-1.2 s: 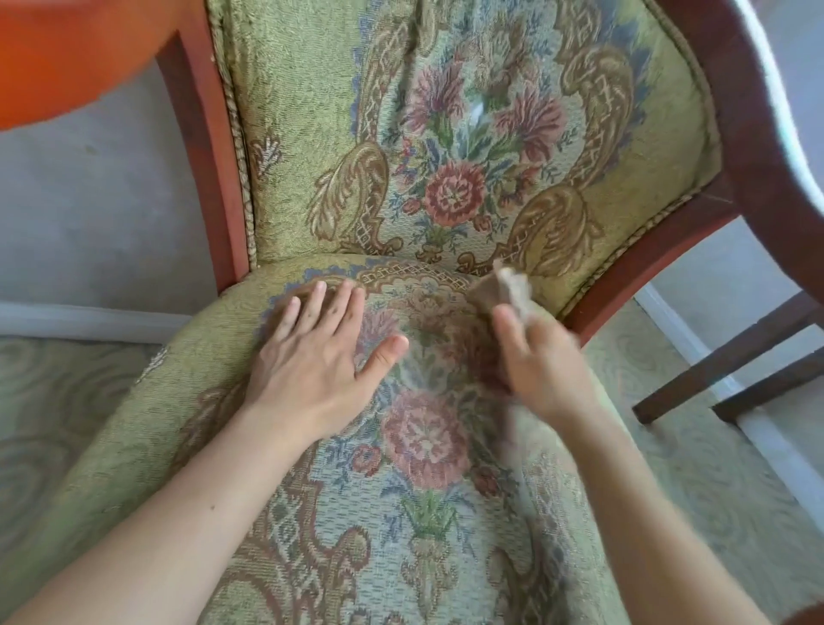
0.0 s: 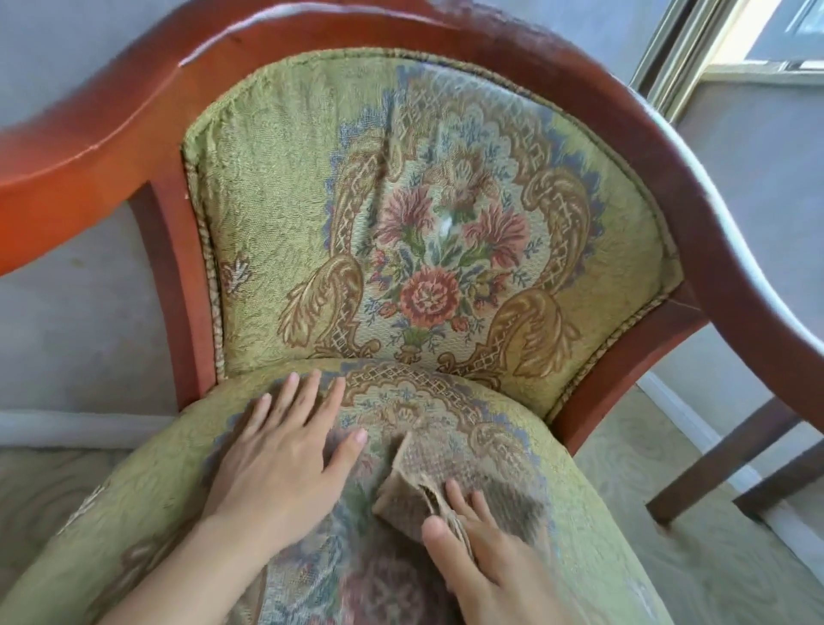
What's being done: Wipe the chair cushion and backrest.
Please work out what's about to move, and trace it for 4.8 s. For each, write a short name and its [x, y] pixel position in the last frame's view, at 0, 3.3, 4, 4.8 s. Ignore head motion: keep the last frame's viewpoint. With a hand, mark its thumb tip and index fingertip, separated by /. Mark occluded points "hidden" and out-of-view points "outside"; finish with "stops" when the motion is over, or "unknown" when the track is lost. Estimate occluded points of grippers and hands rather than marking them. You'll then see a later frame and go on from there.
brown cleaning cloth: [451, 490] [505, 183] [480, 252] [609, 73]
left hand: [363, 428]/[345, 362] [404, 204]/[401, 128] [402, 209]/[399, 131] [430, 106]/[412, 10]
right hand: [425, 506]/[402, 498] [473, 192]/[458, 169] [523, 223]/[476, 231] outside/[586, 53]

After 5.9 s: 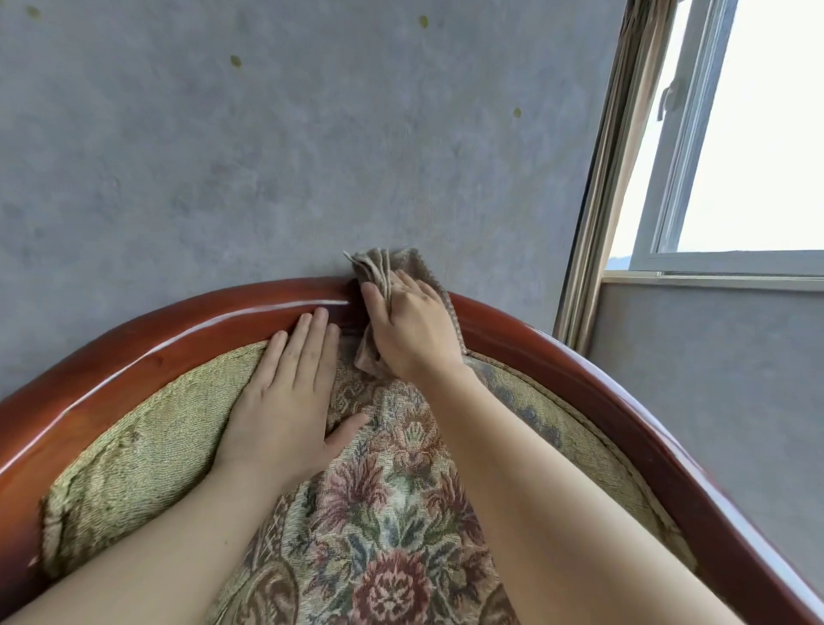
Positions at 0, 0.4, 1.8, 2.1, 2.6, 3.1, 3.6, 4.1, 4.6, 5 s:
brown cleaning cloth: [402, 296] [521, 332] [545, 354] [499, 377] [383, 350] [506, 381] [426, 356] [371, 348] [493, 368] [480, 349]
left hand: [367, 408]/[324, 322] [366, 418]/[324, 329] [367, 428]/[328, 335] [372, 427]/[327, 331] [359, 432]/[321, 341] [371, 431]/[328, 334] [371, 430]/[326, 333] [362, 442]/[321, 344] [373, 435]/[323, 332] [374, 436]/[324, 333]
right hand: [371, 286]/[374, 284] [493, 307]/[501, 303] [513, 334]/[524, 324] [440, 360]/[450, 334] [361, 363]/[369, 361] [494, 391]/[504, 380] [397, 349]/[405, 336] [365, 367]/[374, 337] [535, 337]/[522, 367] [441, 336]/[457, 322]

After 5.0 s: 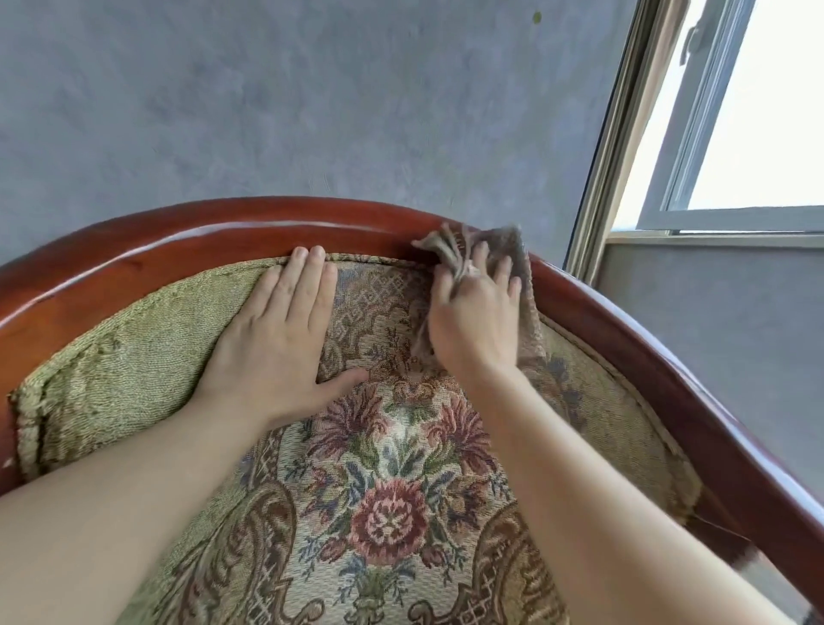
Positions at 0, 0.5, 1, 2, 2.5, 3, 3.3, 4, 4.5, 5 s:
brown cleaning cloth: [487, 277] [375, 272] [540, 251] [442, 372] [401, 486] [501, 339] [427, 424] [534, 205] [362, 230] [571, 299]
right hand: [446, 259]/[462, 251] [394, 244]/[374, 292] [555, 210]/[510, 243] [398, 372]/[395, 331] [375, 499]/[352, 500] [517, 333]/[463, 355] [370, 432]/[391, 388] [572, 171]/[502, 216] [311, 215]/[315, 192] [537, 276]/[550, 268]

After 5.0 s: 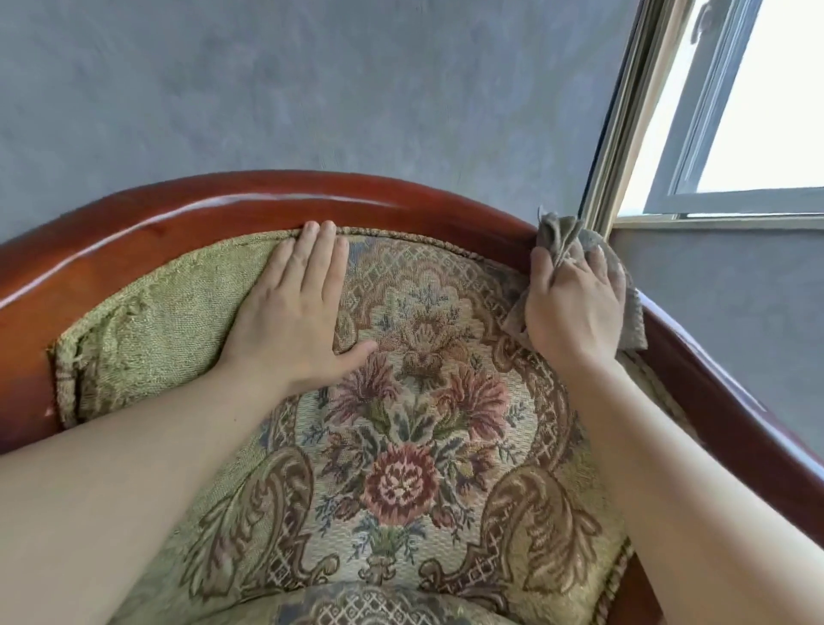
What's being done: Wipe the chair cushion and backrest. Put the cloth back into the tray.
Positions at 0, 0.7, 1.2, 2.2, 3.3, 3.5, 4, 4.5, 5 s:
brown cleaning cloth: [577, 271] [413, 460] [486, 273] [454, 423] hidden hidden hidden hidden hidden
left hand: [378, 332]/[331, 226] [376, 332]/[334, 230] [379, 334]/[334, 231] [405, 342]/[444, 388] unknown
right hand: [543, 248]/[556, 242] [470, 417]/[395, 440] [449, 257]/[462, 240] [514, 356]/[450, 353] unknown

